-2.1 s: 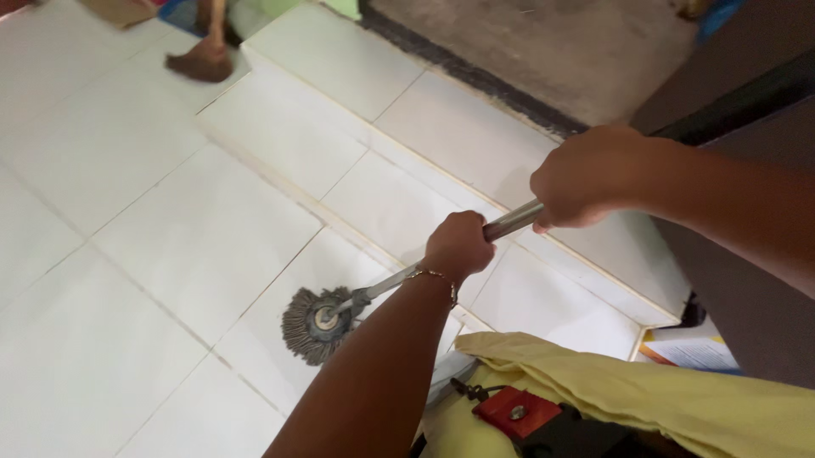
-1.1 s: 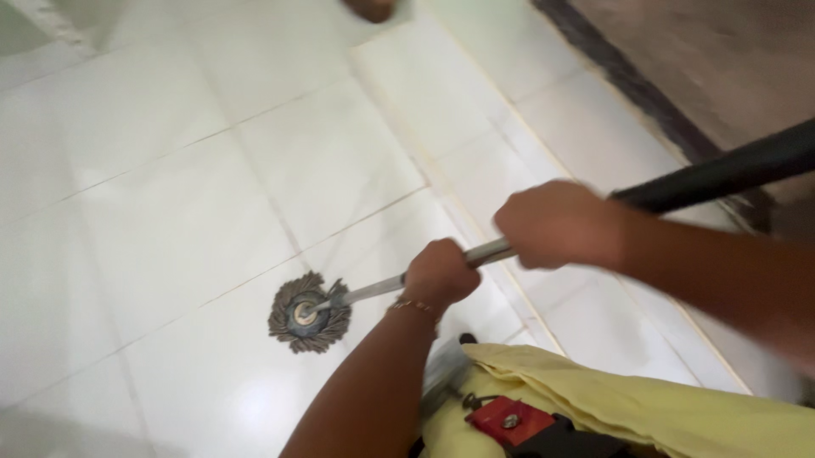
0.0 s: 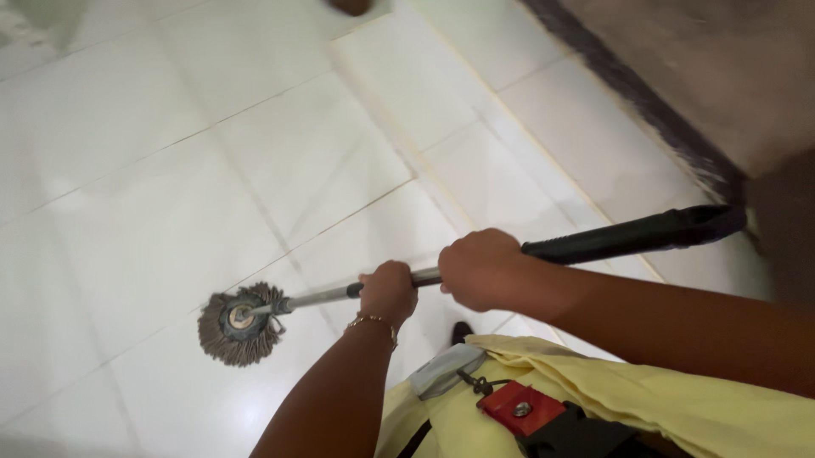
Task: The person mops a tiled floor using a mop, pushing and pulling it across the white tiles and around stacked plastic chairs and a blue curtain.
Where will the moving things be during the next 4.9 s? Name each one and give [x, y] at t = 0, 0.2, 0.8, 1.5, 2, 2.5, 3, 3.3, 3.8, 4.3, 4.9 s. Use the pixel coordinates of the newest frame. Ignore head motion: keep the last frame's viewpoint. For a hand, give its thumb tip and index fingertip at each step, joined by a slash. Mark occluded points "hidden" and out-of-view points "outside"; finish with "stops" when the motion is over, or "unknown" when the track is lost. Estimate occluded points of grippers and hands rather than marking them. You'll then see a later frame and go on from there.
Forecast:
spin mop with metal pole and black grip: [425, 276] [492, 265] [609, 250] [417, 275] [314, 308] [341, 306] [525, 269] [620, 273] [630, 284] [458, 297] [337, 352]
left hand: [411, 289]/[407, 288] [468, 274]/[467, 271] [577, 253]/[581, 248] [407, 284]/[406, 284] [316, 319]/[315, 316] [334, 318]/[332, 318] [508, 281]/[493, 279] [594, 282]/[581, 279] [598, 291]/[588, 285] [446, 309]/[441, 308] [348, 365]/[329, 366]
right hand: [449, 291]/[470, 289] [521, 280]/[534, 282] [692, 268]/[681, 272] [467, 280]/[468, 284] [325, 332]/[352, 314] [357, 321]/[379, 315] [555, 285]/[586, 278] [663, 293]/[701, 294] [682, 332]/[710, 312] [506, 304]/[511, 303] [378, 359]/[379, 353]

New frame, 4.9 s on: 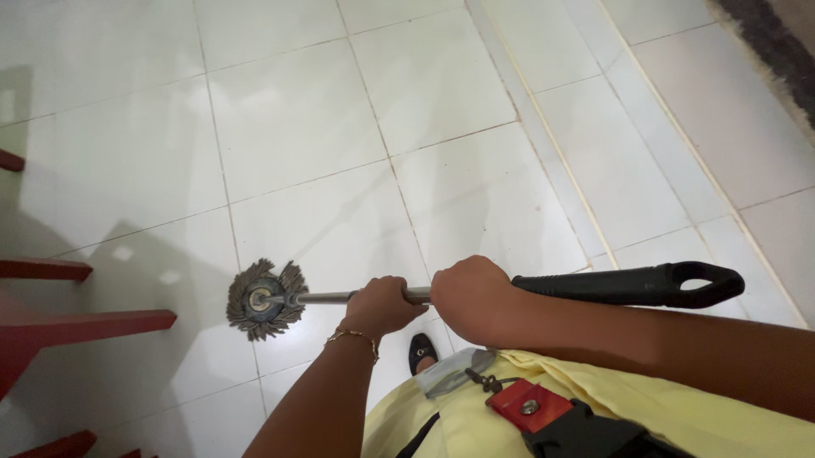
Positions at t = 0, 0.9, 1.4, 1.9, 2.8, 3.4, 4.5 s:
spin mop with metal pole and black grip: [418, 295] [599, 242] [767, 258] [665, 247] [398, 298] [575, 263] [737, 239]
left hand: [424, 310]/[403, 308] [578, 256]/[561, 255] [720, 269]/[706, 266] [633, 262]/[618, 255] [398, 305]/[388, 305] [548, 269]/[541, 271] [695, 255]/[683, 253]
right hand: [461, 307]/[463, 302] [648, 261]/[670, 250] outside [720, 266]/[734, 254] [415, 310]/[436, 307] [600, 279]/[637, 279] [773, 265]/outside

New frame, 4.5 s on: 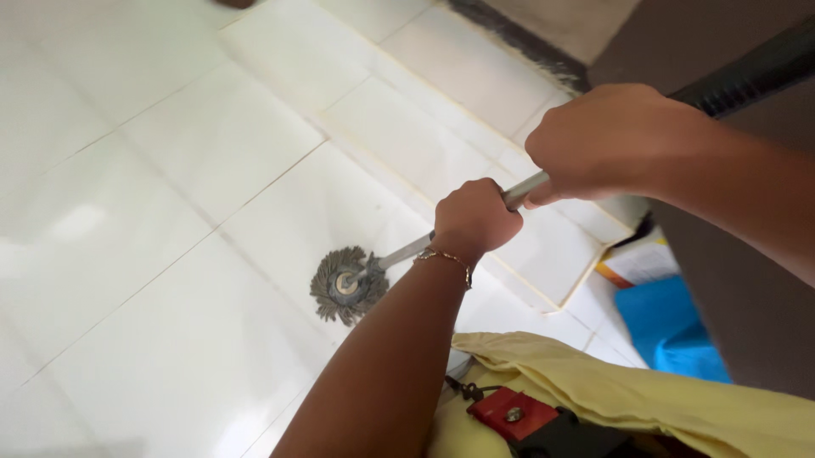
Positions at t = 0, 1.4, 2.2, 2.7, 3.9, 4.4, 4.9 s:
spin mop with metal pole and black grip: [521, 192] [372, 305] [571, 205] [496, 220] [247, 360] [417, 256] [559, 196]
left hand: [506, 214]/[502, 215] [363, 325]/[355, 325] [546, 224]/[540, 224] [476, 242]/[470, 240] [249, 373]/[250, 371] [405, 282]/[398, 280] [532, 217]/[528, 211]
right hand: [537, 210]/[585, 181] [385, 324]/[419, 299] [601, 224]/[657, 199] [536, 239]/[563, 213] [248, 380]/[285, 355] [427, 273]/[476, 257] [590, 213]/[644, 194]

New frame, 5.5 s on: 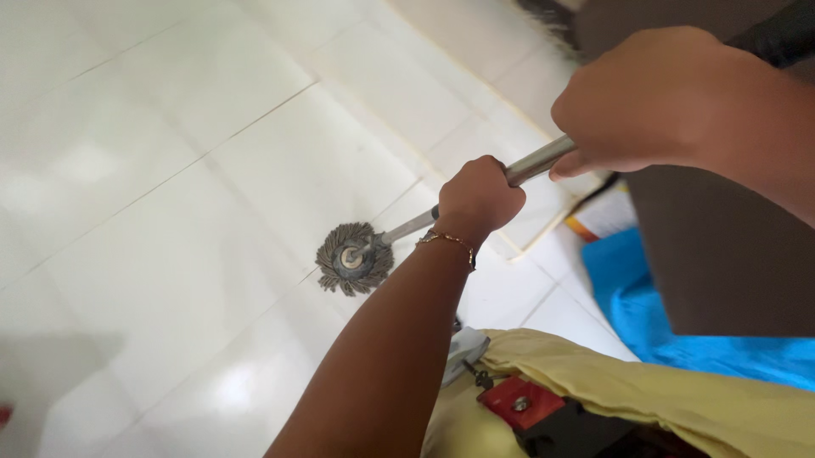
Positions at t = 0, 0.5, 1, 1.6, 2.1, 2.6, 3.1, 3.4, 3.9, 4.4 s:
spin mop with metal pole and black grip: [532, 164] [340, 230] [245, 320] [443, 260] [599, 209] [588, 206] [393, 250] [288, 312] [300, 325] [486, 267]
left hand: [507, 193]/[505, 190] [342, 251]/[340, 248] [249, 332]/[255, 332] [424, 276]/[417, 277] [563, 223]/[563, 216] [566, 221]/[549, 213] [388, 269]/[383, 265] [293, 321]/[293, 324] [291, 335]/[291, 337] [462, 276]/[454, 274]
right hand: [570, 176]/[621, 148] [351, 245]/[390, 210] [255, 339]/[281, 309] [464, 278]/[502, 256] [644, 231]/[686, 220] [631, 232]/[676, 218] [412, 266]/[439, 245] [310, 317]/[330, 316] [307, 347]/[342, 337] [503, 297]/[548, 291]

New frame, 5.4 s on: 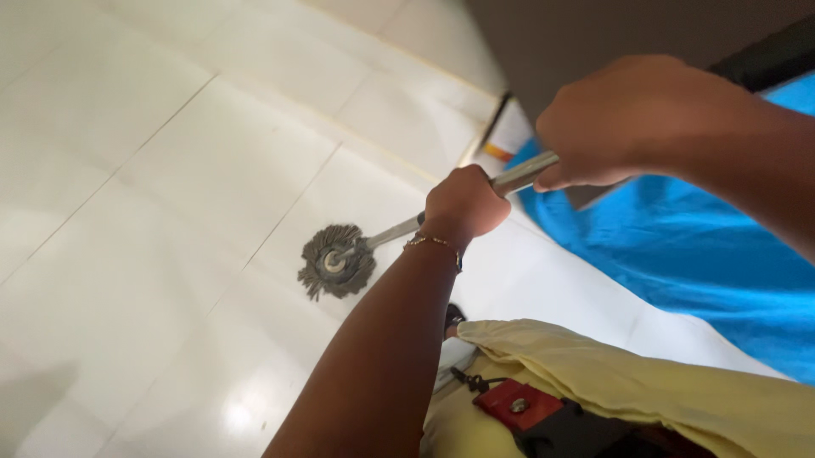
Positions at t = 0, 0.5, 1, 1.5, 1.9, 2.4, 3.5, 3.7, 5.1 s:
spin mop with metal pole and black grip: [520, 176] [312, 290] [295, 328] [463, 239] [584, 187] [564, 191] [335, 342] [348, 325] [425, 270]
left hand: [497, 199]/[486, 197] [316, 306]/[309, 303] [288, 341]/[289, 337] [443, 256]/[433, 252] [555, 205]/[542, 196] [542, 205]/[529, 200] [331, 354]/[330, 351] [341, 340]/[338, 336] [416, 272]/[412, 270]
right hand: [546, 189]/[588, 170] [325, 307]/[349, 277] [308, 347]/[335, 325] [482, 258]/[522, 247] [617, 202]/[664, 194] [591, 209]/[635, 189] [351, 365]/[379, 345] [355, 350]/[391, 331] [429, 309]/[475, 297]

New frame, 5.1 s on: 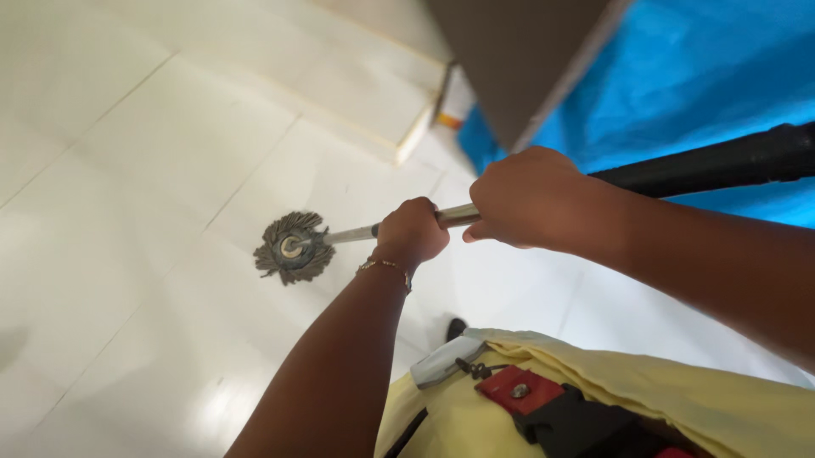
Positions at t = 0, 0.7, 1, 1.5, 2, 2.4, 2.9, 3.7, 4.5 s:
spin mop with metal pole and black grip: [456, 216] [329, 320] [378, 284] [586, 204] [633, 204] [590, 196] [440, 270] [389, 314] [561, 210]
left hand: [440, 223]/[433, 224] [322, 330]/[324, 331] [366, 298]/[361, 301] [556, 217]/[539, 216] [600, 213]/[594, 212] [566, 206]/[557, 209] [429, 281]/[418, 284] [371, 326]/[369, 329] [536, 220]/[527, 217]
right hand: [474, 245]/[519, 231] [346, 337]/[378, 320] [397, 304]/[429, 287] [623, 221]/[685, 206] [672, 224]/[735, 234] [626, 219]/[687, 210] [463, 296]/[494, 272] [408, 339]/[446, 323] [603, 230]/[641, 224]

